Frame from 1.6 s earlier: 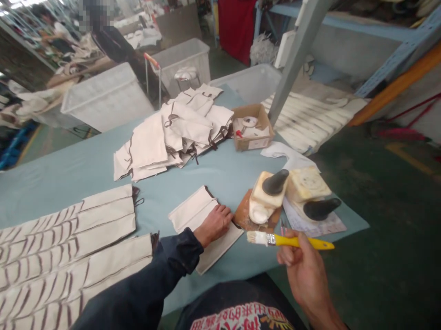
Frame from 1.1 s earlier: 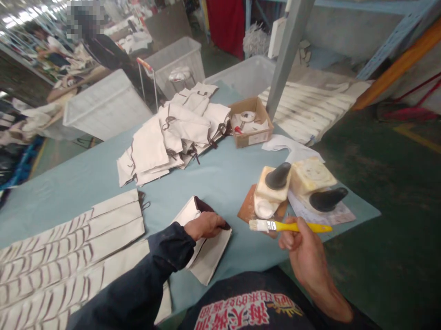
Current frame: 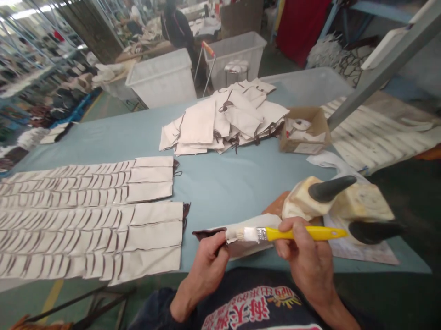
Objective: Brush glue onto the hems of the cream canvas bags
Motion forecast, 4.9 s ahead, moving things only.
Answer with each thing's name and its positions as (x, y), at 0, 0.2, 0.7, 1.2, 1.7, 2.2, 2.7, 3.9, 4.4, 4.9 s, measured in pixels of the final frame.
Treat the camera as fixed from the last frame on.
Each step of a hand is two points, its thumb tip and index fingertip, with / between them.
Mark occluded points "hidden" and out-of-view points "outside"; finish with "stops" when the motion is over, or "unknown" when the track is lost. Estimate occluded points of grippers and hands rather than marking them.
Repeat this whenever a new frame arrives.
yellow-handled glue brush: (284, 234) (291, 238) (274, 246) (273, 236) (269, 261) (265, 258) (268, 243) (258, 222) (247, 212) (247, 211)
cream canvas bag with brown lining: (241, 235) (239, 229) (238, 225) (237, 224) (237, 222) (237, 220) (236, 221) (241, 239) (238, 236) (236, 232)
left hand: (228, 247)/(246, 242) (230, 249)/(246, 249) (235, 248)/(248, 239) (234, 244)/(247, 239) (237, 239)/(250, 235) (238, 238)/(250, 226) (233, 243)/(246, 222) (237, 240)/(245, 226) (232, 236)/(241, 225) (227, 229)/(235, 220)
right hand: (296, 221)/(281, 232) (293, 227)/(279, 237) (270, 233)/(261, 243) (273, 231)/(261, 240) (263, 249)/(256, 257) (262, 251)/(251, 258) (260, 240)/(250, 246) (250, 217)/(245, 228) (242, 207)/(239, 217) (243, 206)/(238, 213)

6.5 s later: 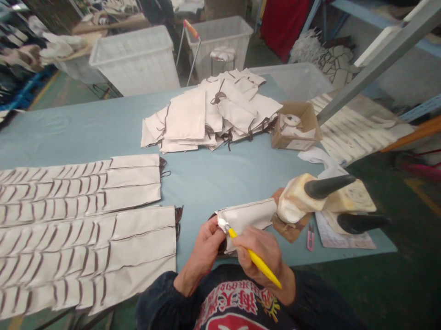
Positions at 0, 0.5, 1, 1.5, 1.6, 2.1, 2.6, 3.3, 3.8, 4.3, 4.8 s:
yellow-handled glue brush: (247, 249) (273, 246) (269, 230) (271, 235) (261, 241) (266, 252) (271, 259) (284, 248) (261, 270) (318, 246) (321, 246)
cream canvas bag with brown lining: (244, 221) (242, 219) (230, 211) (227, 212) (226, 212) (227, 212) (228, 215) (232, 219) (245, 226) (229, 210) (235, 213)
left hand: (235, 227)/(238, 221) (226, 229)/(234, 233) (226, 232)/(236, 236) (227, 232)/(232, 242) (228, 232)/(234, 240) (228, 233)/(237, 239) (229, 237)/(239, 240) (235, 233)/(240, 236) (241, 236)/(246, 226) (194, 188)/(206, 194) (215, 205)/(216, 204)
right hand: (244, 246)/(234, 249) (269, 242)/(256, 245) (276, 220)/(263, 225) (269, 234)/(259, 232) (258, 245)/(249, 240) (259, 260)/(250, 254) (266, 261)/(257, 261) (277, 247)/(266, 248) (259, 266)/(247, 264) (317, 240)/(300, 239) (323, 240)/(308, 241)

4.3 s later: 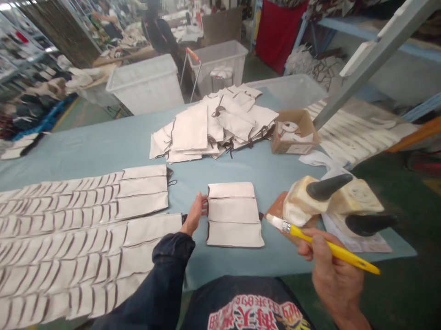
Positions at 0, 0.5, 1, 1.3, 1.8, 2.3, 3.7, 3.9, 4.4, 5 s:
yellow-handled glue brush: (316, 240) (323, 244) (334, 234) (317, 225) (318, 223) (331, 233) (324, 254) (316, 246) (281, 230) (279, 244)
cream canvas bag with brown lining: (233, 214) (239, 217) (238, 221) (239, 224) (241, 224) (242, 225) (239, 234) (237, 233) (228, 218) (231, 222)
left hand: (199, 194)/(210, 199) (219, 210)/(220, 209) (225, 225)/(222, 222) (226, 229)/(223, 226) (229, 229)/(225, 228) (231, 229)/(227, 227) (224, 241)/(228, 230) (226, 243)/(231, 244) (227, 245)/(238, 249) (230, 247)/(238, 258)
right hand: (313, 234)/(300, 236) (323, 236)/(311, 240) (345, 229)/(330, 230) (319, 218)/(309, 224) (320, 216)/(308, 222) (337, 227)/(324, 229) (319, 260)/(312, 248) (322, 240)/(307, 242) (281, 215)/(275, 227) (279, 226)/(274, 241)

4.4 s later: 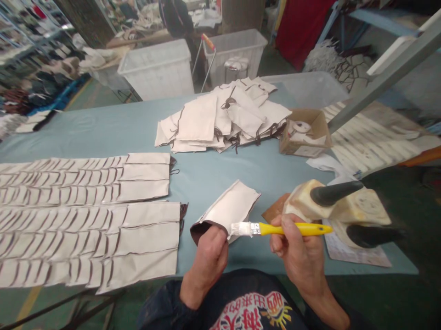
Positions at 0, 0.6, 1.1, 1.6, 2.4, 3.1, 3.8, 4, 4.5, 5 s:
yellow-handled glue brush: (280, 229) (275, 243) (283, 238) (280, 238) (288, 239) (285, 225) (256, 192) (276, 203) (276, 230) (268, 229)
cream canvas bag with brown lining: (226, 212) (228, 215) (230, 215) (232, 216) (246, 244) (246, 242) (240, 229) (240, 233) (236, 221) (235, 215)
left hand: (222, 237)/(233, 243) (225, 240)/(231, 251) (227, 240)/(235, 249) (230, 238)/(227, 253) (241, 242)/(244, 235) (242, 238)/(246, 230) (232, 241)/(235, 247) (229, 238)/(234, 246) (227, 235)/(224, 247) (228, 230)/(229, 243)
right hand: (282, 215)/(273, 226) (278, 225)/(270, 240) (284, 222)/(276, 236) (287, 219)/(278, 234) (289, 227)/(276, 233) (288, 219)/(276, 220) (256, 187)/(252, 189) (274, 194)/(265, 202) (276, 218)/(266, 234) (271, 212)/(264, 229)

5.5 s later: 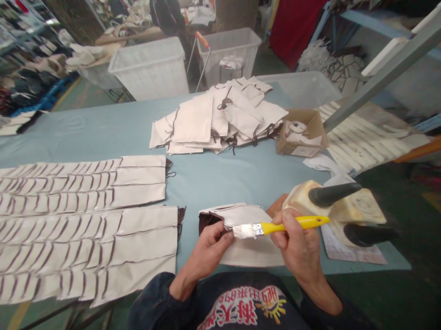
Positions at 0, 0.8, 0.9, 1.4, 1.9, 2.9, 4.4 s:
yellow-handled glue brush: (280, 226) (285, 232) (286, 238) (280, 234) (280, 242) (259, 194) (293, 241)
cream canvas bag with brown lining: (241, 234) (258, 251) (258, 252) (255, 251) (255, 252) (247, 228) (248, 237)
left hand: (239, 232)/(245, 233) (245, 238)/(246, 244) (246, 238)/(246, 244) (243, 238)/(246, 240) (244, 238)/(246, 240) (232, 244)/(231, 252) (243, 243)/(253, 234)
right hand: (283, 212)/(275, 229) (278, 230)/(270, 232) (275, 229)/(267, 232) (280, 224)/(270, 233) (278, 235)/(269, 239) (257, 190)/(253, 191) (286, 230)/(275, 239)

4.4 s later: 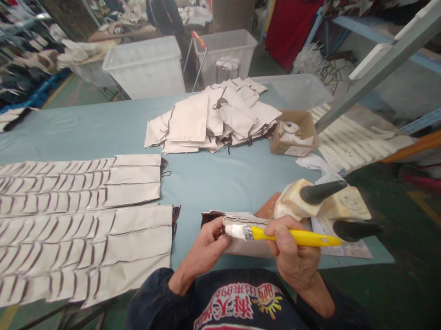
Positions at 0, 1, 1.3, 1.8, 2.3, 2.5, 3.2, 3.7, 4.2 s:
yellow-handled glue brush: (281, 236) (277, 236) (276, 236) (258, 254) (302, 240) (279, 251) (281, 246) (292, 232) (280, 233)
cream canvas bag with brown lining: (240, 233) (247, 239) (246, 237) (249, 226) (231, 208) (229, 208) (229, 210) (229, 217) (226, 226)
left hand: (235, 239)/(244, 230) (236, 239)/(243, 230) (234, 235)/(240, 229) (236, 232)/(244, 236) (225, 236)/(237, 239) (225, 237)/(232, 246) (226, 238)/(233, 247) (232, 250)/(241, 251) (231, 253)/(231, 250)

